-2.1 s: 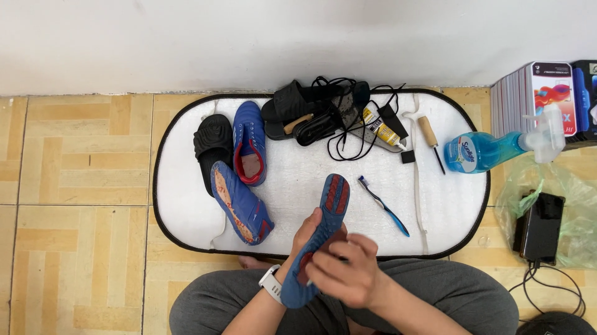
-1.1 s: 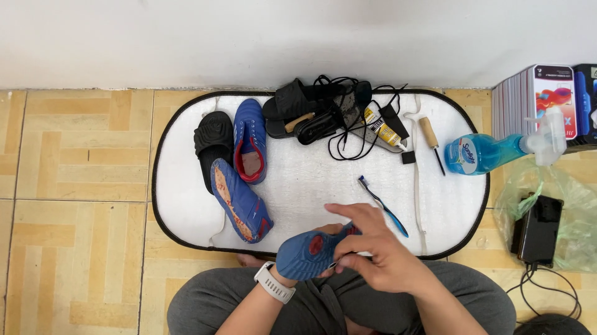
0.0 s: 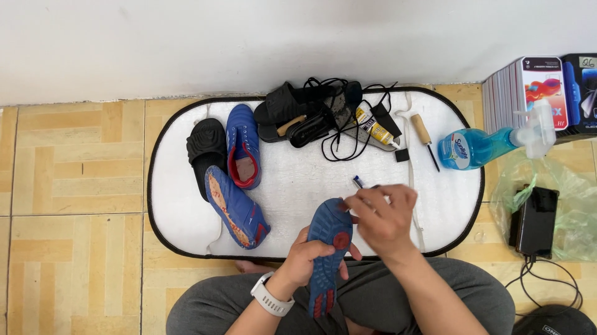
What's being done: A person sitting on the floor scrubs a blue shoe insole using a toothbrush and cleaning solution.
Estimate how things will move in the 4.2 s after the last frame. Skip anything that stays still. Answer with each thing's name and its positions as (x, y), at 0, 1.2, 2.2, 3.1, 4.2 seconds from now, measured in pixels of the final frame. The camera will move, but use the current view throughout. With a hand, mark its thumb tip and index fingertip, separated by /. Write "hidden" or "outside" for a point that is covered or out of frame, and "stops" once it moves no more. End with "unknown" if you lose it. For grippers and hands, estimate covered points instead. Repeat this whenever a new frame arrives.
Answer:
blue shoe insole with red tread patches: (326, 256) (319, 262) (321, 259) (319, 258) (314, 261)
folded brown sandpaper: (347, 204) (356, 200) (358, 193) (359, 197) (343, 208)
left hand: (334, 247)/(348, 234) (331, 247)/(350, 215) (333, 251)/(350, 233) (313, 209)/(344, 223) (310, 208)/(340, 222)
right hand: (357, 197)/(348, 204) (352, 207)/(347, 221) (360, 193)/(349, 200) (351, 206)/(342, 214) (321, 229)/(328, 234)

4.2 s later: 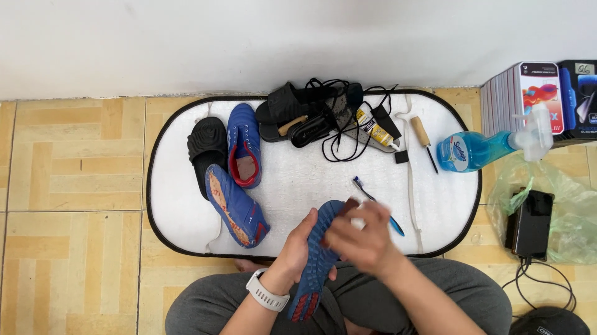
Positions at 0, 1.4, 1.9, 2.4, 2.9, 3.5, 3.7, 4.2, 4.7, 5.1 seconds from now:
blue shoe insole with red tread patches: (316, 261) (314, 258) (315, 253) (317, 244) (323, 241) (323, 241) (325, 241) (332, 241) (332, 236) (315, 223)
folded brown sandpaper: (347, 208) (336, 230) (359, 196) (341, 221) (349, 213) (342, 217) (367, 197) (370, 192) (368, 189) (353, 190)
left hand: (313, 208)/(343, 222) (313, 210)/(337, 225) (306, 204)/(341, 218) (293, 209)/(335, 206) (299, 218)/(335, 211) (308, 224)/(340, 219) (304, 222)/(342, 221) (316, 226)/(346, 224) (325, 239)/(336, 197) (307, 214)/(322, 199)
right hand: (325, 228)/(331, 234) (321, 248)/(323, 252) (344, 213)/(339, 222) (360, 208)/(348, 213) (341, 210)/(339, 218) (331, 214)/(336, 216) (352, 206)/(352, 204) (358, 202)/(354, 202) (366, 187)/(362, 185) (359, 194)/(352, 189)

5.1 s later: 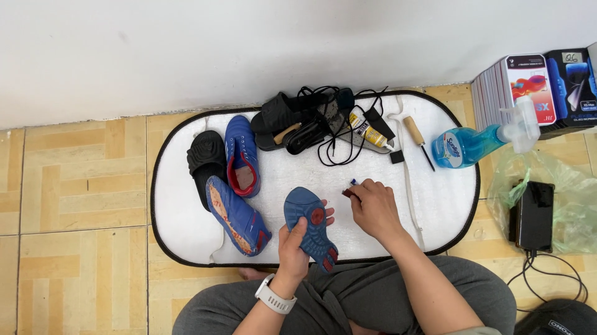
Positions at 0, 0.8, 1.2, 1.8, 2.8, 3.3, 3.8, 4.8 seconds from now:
blue shoe insole with red tread patches: (311, 227) (301, 246) (307, 244) (279, 256) (270, 263) (269, 261) (270, 258) (271, 254)
blue spray bottle: (479, 143) (481, 147) (411, 235) (339, 299) (325, 283) (326, 279) (325, 269) (484, 173)
left hand: (302, 219)/(317, 203) (269, 205)/(304, 191) (298, 209)/(294, 199) (228, 211)/(263, 194) (206, 215)/(272, 196) (209, 213)/(273, 194) (210, 211)/(273, 193) (215, 206)/(277, 191)
right hand: (354, 196)/(348, 191) (482, 126)/(493, 122) (388, 231)/(390, 197) (310, 288)/(307, 262) (301, 283)/(295, 266) (307, 276)/(300, 263) (311, 267)/(302, 256) (489, 150)/(527, 149)

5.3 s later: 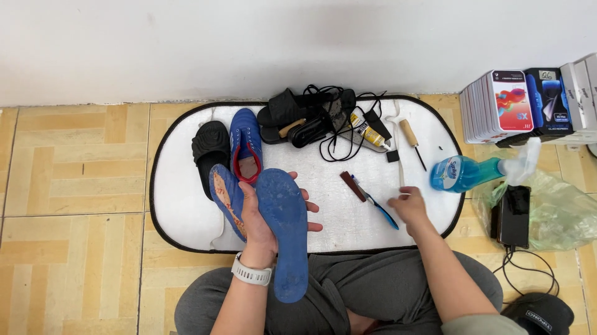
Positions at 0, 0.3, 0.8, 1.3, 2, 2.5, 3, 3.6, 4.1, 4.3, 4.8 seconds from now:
blue shoe insole with red tread patches: (288, 233) (288, 235) (300, 237) (301, 238) (301, 241) (301, 240) (309, 240) stops
blue and white toothbrush: (377, 204) (370, 192) (318, 182) (334, 215) (340, 180) (328, 221) (341, 174) (345, 181) (336, 190) (331, 214) (340, 187)
left hand: (236, 184)/(295, 175) (239, 184)/(299, 177) (266, 179)/(317, 184) (272, 179)/(326, 186) (275, 181)/(331, 190) (278, 180)/(324, 178) (285, 182)/(332, 179) (284, 184)/(331, 179) (286, 182)/(335, 180) (286, 183)/(336, 183) (291, 181)/(333, 180)
right hand: (390, 204)/(405, 193) (383, 212)/(386, 205) (344, 193)/(339, 192) (347, 215)/(355, 225) (357, 199)/(356, 205) (348, 218)/(348, 221) (356, 197)/(351, 195) (358, 203)/(355, 202) (349, 209)/(349, 212) (347, 218)/(343, 220) (352, 204)/(346, 202)

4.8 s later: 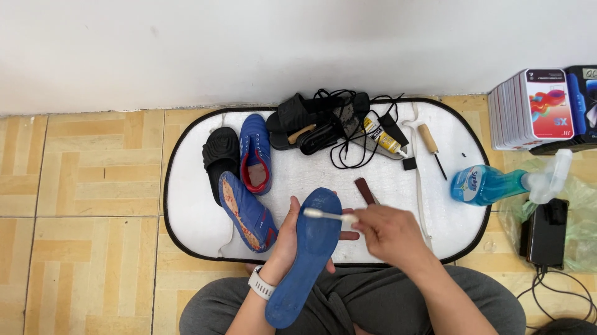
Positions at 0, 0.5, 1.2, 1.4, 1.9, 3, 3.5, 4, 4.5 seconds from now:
blue shoe insole with red tread patches: (309, 256) (306, 255) (312, 255) (315, 253) (316, 251) (304, 247) (302, 245) (297, 250) (294, 247)
blue and white toothbrush: (333, 216) (329, 220) (333, 203) (338, 197) (341, 193) (330, 246) (350, 204) (345, 215) (334, 245)
left hand: (291, 197)/(337, 195) (293, 197)/(336, 198) (286, 203)/(338, 214) (292, 204)/(340, 214) (298, 216)/(320, 210) (286, 213)/(299, 204) (288, 207)/(318, 218) (268, 220)/(278, 207) (283, 225)/(282, 210)
right hand: (356, 222)/(350, 220) (354, 223)/(354, 223) (350, 218)/(351, 217) (357, 210)/(357, 209) (358, 212)/(356, 210) (353, 237)/(353, 239) (367, 212)/(363, 213) (363, 218)/(364, 222) (360, 235)/(357, 236)

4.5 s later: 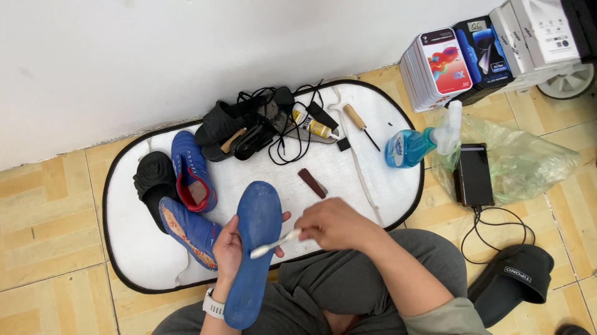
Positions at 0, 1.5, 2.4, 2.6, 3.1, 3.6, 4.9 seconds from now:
blue shoe insole with red tread patches: (255, 253) (261, 253) (245, 242) (243, 187) (222, 215) (236, 214) (262, 225)
blue and white toothbrush: (278, 242) (270, 196) (292, 169) (295, 175) (264, 227) (276, 244) (287, 217)
left hand: (239, 235)/(235, 220) (235, 219)/(267, 210) (228, 211)/(268, 203) (188, 223)/(240, 198) (192, 217)/(243, 200) (209, 212)/(251, 198) (240, 222)/(271, 213)
right hand: (301, 225)/(299, 227) (289, 208)/(292, 212) (293, 194)/(302, 203) (292, 207)/(301, 211) (280, 240)/(280, 233) (298, 227)/(299, 229) (308, 204)/(307, 207)

